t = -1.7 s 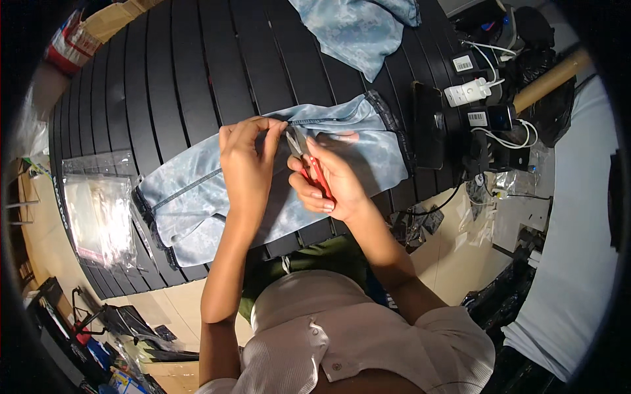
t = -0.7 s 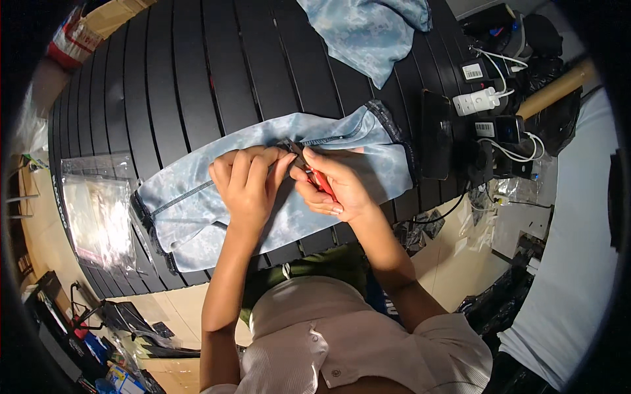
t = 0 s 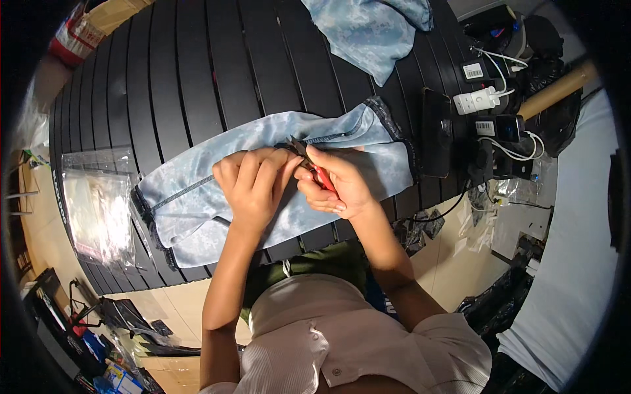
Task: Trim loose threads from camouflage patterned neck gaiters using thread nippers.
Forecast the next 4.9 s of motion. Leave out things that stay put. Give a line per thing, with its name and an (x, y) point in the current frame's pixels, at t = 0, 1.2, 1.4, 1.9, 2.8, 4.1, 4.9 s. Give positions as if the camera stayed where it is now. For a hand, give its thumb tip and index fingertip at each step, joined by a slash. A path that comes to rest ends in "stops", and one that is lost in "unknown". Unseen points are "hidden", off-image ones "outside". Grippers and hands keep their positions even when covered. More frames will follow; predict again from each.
camouflage neck gaiter with light blue inside: (282, 192) (282, 197) (281, 181) (273, 187) (262, 186) (255, 190) (256, 190)
red-handled thread nippers: (314, 167) (311, 168) (339, 173) (396, 114) (406, 147) hidden (377, 159)
left hand: (293, 158)/(283, 155) (292, 172)/(278, 170) (268, 199)/(256, 196) (239, 315)/(224, 313) (348, 138)/(342, 126) (338, 143)/(338, 131) (332, 145)/(333, 133)
right hand: (315, 143)/(313, 180) (313, 143)/(320, 187) (349, 140)/(345, 186) (389, 104)/(394, 103) (415, 120)/(420, 148) (414, 138)/(412, 133) (355, 161)/(380, 166)

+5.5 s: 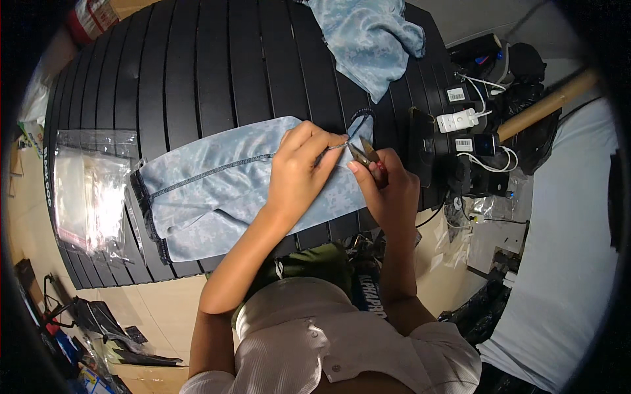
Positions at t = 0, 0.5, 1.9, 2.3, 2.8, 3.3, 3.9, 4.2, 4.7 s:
camouflage neck gaiter with light blue inside: (262, 186) (262, 186) (257, 187) (261, 188) (261, 189) (264, 189) (259, 188) (251, 192) (253, 189)
red-handled thread nippers: (373, 164) (371, 163) hidden hidden hidden hidden hidden (364, 185) (354, 181)
left hand: (337, 149)/(340, 140) (337, 151)/(339, 141) (343, 152)/(341, 137) (346, 157)/(334, 128) (347, 158)/(339, 136) (355, 162)/(352, 143) (353, 148)/(351, 143) (343, 142)/(345, 139) (331, 150)/(329, 142)
right hand: (356, 164)/(375, 170) (355, 163)/(375, 171) (375, 162)/(379, 153) (368, 147)/(369, 143) (360, 154)/(362, 149) (371, 151)/(372, 146) (384, 145)/(376, 141) (392, 165)/(363, 195) (364, 151)/(346, 178)

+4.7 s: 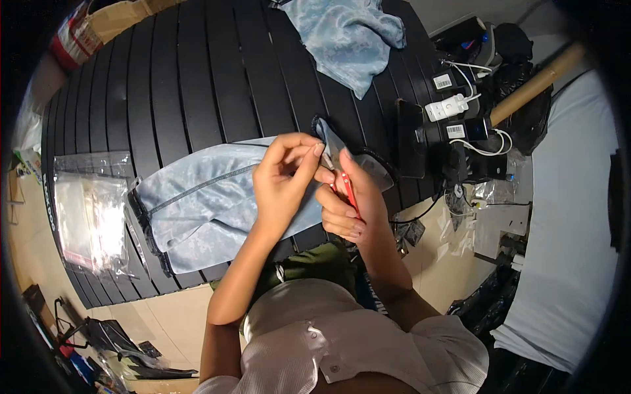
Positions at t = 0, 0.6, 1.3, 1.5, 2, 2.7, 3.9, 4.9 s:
camouflage neck gaiter with light blue inside: (246, 197) (241, 196) (278, 204) (281, 201) (259, 198) (252, 199) (244, 278) (264, 165)
red-handled thread nippers: (341, 180) (350, 186) (425, 133) (416, 142) (386, 143) (324, 148) (472, 183) hidden
left hand: (316, 151)/(313, 144) (315, 184)/(314, 177) (296, 174)/(291, 166) (286, 166)/(282, 159) (155, 320)/(156, 323) (159, 244)/(150, 237) (96, 322)/(76, 280) (188, 263)/(180, 266)
right hand: (349, 149)/(332, 178) (344, 161)/(337, 203) (412, 139)/(412, 145) (405, 141)/(418, 146) (375, 133)/(379, 129) (307, 159)/(320, 147) (481, 141)/(469, 121) (387, 153)/(393, 153)

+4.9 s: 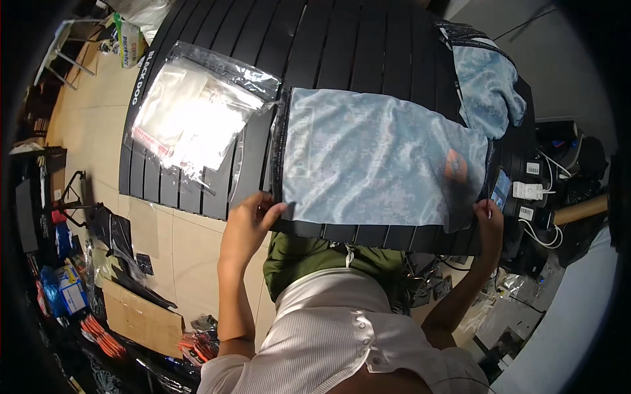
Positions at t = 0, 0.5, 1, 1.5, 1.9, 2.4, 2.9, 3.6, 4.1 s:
camouflage neck gaiter with light blue inside: (380, 163) (378, 180) (366, 183) (362, 179) (367, 181) (364, 190) (364, 183) (393, 179) (414, 181)
red-handled thread nippers: hidden hidden (515, 213) (483, 185) (482, 181) (489, 177) (484, 173) stops
left hand: (279, 207)/(267, 205) (272, 238)/(260, 229) (230, 117)/(246, 118) (254, 141)/(264, 130) (273, 141)/(271, 129) (268, 171)/(256, 127) (263, 228)/(268, 190) (297, 181)/(291, 114) (357, 151)/(357, 118)
right hand: (473, 203)/(476, 205) (481, 220)/(486, 222) (527, 182)/(523, 185) (478, 173)/(479, 173) (475, 175)/(481, 172) (474, 171)/(487, 171) (466, 194)/(475, 198) (505, 208)/(507, 223) (512, 228)/(499, 206)

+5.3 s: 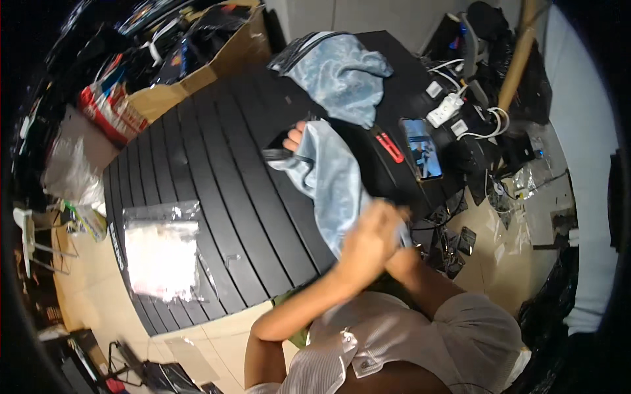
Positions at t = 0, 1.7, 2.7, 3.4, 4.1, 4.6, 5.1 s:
camouflage neck gaiter with light blue inside: (335, 182) (309, 200) (280, 196) (316, 211) (308, 224) (321, 221) (316, 226)
left hand: (399, 236)/(407, 217) (225, 193)/(206, 185) (169, 281)/(164, 269) (241, 249)/(210, 234) (215, 295)/(200, 277) (214, 229)/(213, 237) (218, 244)/(206, 233)
right hand: (351, 201)/(344, 180) (396, 131)/(379, 125) (486, 126)/(483, 126) (411, 152)/(403, 141) (411, 163)/(402, 157) (401, 154)/(396, 136) (411, 166)/(411, 130)

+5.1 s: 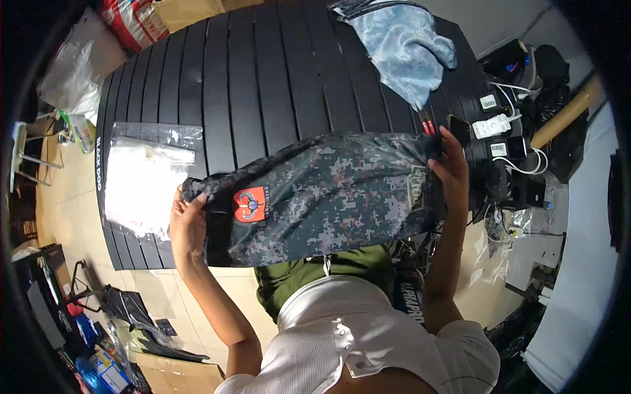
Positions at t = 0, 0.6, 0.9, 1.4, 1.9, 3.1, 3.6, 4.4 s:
camouflage neck gaiter with light blue inside: (320, 197) (322, 198) (329, 199) (306, 207) (307, 179) (324, 196) (316, 198) (314, 209)
red-handled thread nippers: (427, 124) (436, 120) (439, 119) (444, 117) hidden (316, 208) (319, 198) (329, 197)
left hand: (205, 194)/(195, 180) (227, 226)/(217, 193) (233, 237)/(221, 198) (246, 238)/(239, 211) (274, 234)/(250, 193) (294, 220)/(283, 207) (295, 222)/(300, 209) (283, 224)/(284, 198)
right hand: (433, 161)/(444, 126) (432, 125)/(440, 123) (434, 124)/(444, 123) (444, 120)/(453, 116) (323, 198)/(317, 183) (293, 208)/(292, 206) (301, 196)/(299, 195) (341, 199)/(349, 197)

